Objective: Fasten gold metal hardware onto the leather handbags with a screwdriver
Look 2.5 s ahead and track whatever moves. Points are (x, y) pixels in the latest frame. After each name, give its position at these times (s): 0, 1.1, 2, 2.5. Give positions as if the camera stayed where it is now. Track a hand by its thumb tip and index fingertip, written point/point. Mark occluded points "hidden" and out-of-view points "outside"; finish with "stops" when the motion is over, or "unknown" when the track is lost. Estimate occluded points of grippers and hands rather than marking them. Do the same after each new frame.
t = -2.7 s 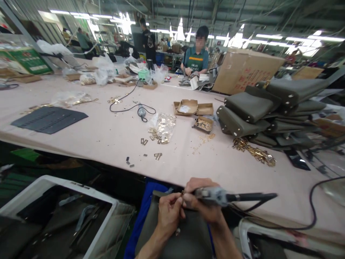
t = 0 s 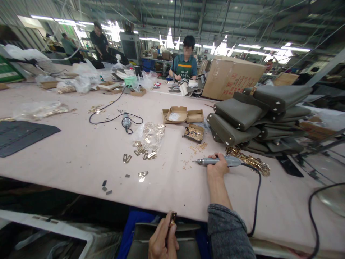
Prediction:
grey electric screwdriver: (219, 161) (230, 231) outside outside
olive leather handbag: (167, 246) outside outside outside
gold clasp plate: (174, 217) (173, 221) (171, 224) (172, 235)
left hand: (173, 228)/(173, 212) (171, 224)/(175, 215) (170, 228)/(175, 222) (170, 234)/(177, 230)
right hand: (217, 152)/(221, 156) (216, 214)/(219, 212) (184, 239)/(187, 234) (166, 253)/(165, 251)

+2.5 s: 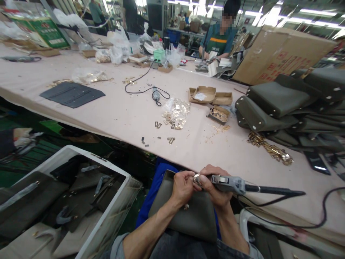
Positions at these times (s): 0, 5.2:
left hand: (195, 176)/(200, 176) (77, 202)/(74, 204)

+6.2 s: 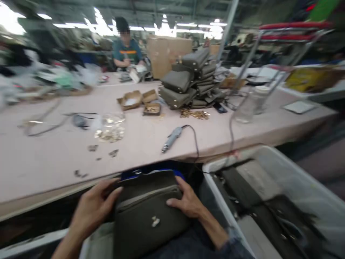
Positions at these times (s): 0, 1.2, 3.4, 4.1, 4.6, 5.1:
olive leather handbag: (150, 214) (139, 197) (144, 193) (147, 206) stops
gold clasp plate: hidden hidden (171, 126) (144, 187) (144, 188) (145, 185)
left hand: (130, 183)/(128, 177) (149, 185)/(144, 186) (143, 180)/(144, 187) (146, 185)/(150, 186) (147, 185)/(147, 188) (145, 183)/(147, 183)
right hand: (166, 206)/(167, 178) (119, 156)/(112, 155) (170, 123)/(174, 125) (143, 183)/(145, 184) (146, 184)/(145, 186) (150, 183)/(149, 191)

